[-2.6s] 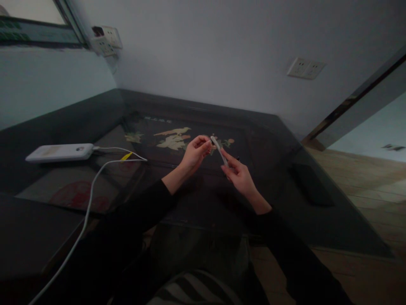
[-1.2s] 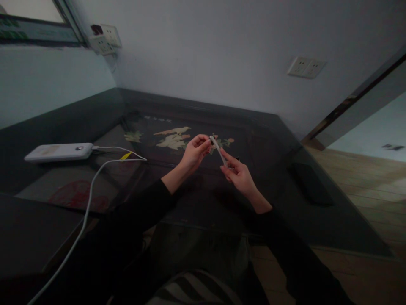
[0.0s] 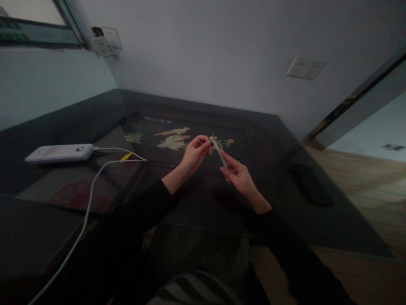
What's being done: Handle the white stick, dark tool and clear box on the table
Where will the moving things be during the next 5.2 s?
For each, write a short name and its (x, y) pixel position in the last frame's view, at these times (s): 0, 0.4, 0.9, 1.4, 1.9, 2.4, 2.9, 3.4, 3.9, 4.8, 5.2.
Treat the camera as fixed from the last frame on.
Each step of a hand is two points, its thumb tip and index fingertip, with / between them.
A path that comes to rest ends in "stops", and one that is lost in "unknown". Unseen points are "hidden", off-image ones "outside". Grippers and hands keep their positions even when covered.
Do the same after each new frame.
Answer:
white stick-shaped nail file: (219, 152) (223, 149) (220, 151) (222, 150) (231, 145) (230, 149) (234, 151) (236, 150) (240, 150) (240, 150) (227, 147)
small dark tool: (211, 141) (212, 140) (210, 140) (212, 140) (212, 140) (223, 156) (226, 157) (225, 156) (227, 157) (226, 158) (213, 144)
left hand: (213, 141)/(207, 143) (213, 142)/(207, 144) (213, 142)/(207, 143) (214, 141)/(207, 144) (213, 140)/(208, 140) (228, 162)/(225, 155) (226, 159)/(226, 157) (224, 158)/(221, 155) (224, 155)/(225, 156) (223, 156)/(225, 155) (213, 142)/(212, 142)
right hand: (219, 169)/(216, 151) (223, 165)/(221, 147) (220, 168)/(217, 151) (221, 166)/(220, 149) (228, 159)/(229, 143) (223, 165)/(222, 157) (227, 161)/(226, 160) (229, 159)/(229, 158) (228, 160)/(228, 159) (226, 160)/(226, 158) (226, 161)/(226, 150)

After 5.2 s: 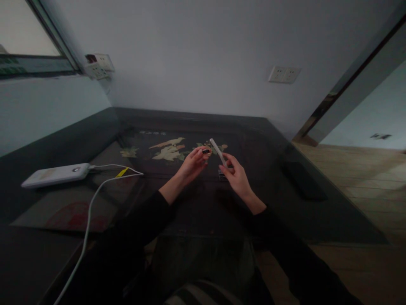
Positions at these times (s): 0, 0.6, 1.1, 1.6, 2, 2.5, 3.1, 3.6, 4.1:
white stick-shaped nail file: (219, 153) (216, 156) (216, 155) (215, 155) (216, 156) (214, 156) (212, 160) (215, 156) (209, 160)
right hand: (220, 166)/(219, 156) (217, 170)/(214, 152) (216, 169)/(214, 153) (217, 169)/(215, 153) (217, 169)/(215, 152) (216, 170)/(212, 156) (214, 171)/(210, 156) (218, 170)/(214, 153) (211, 175)/(207, 158)

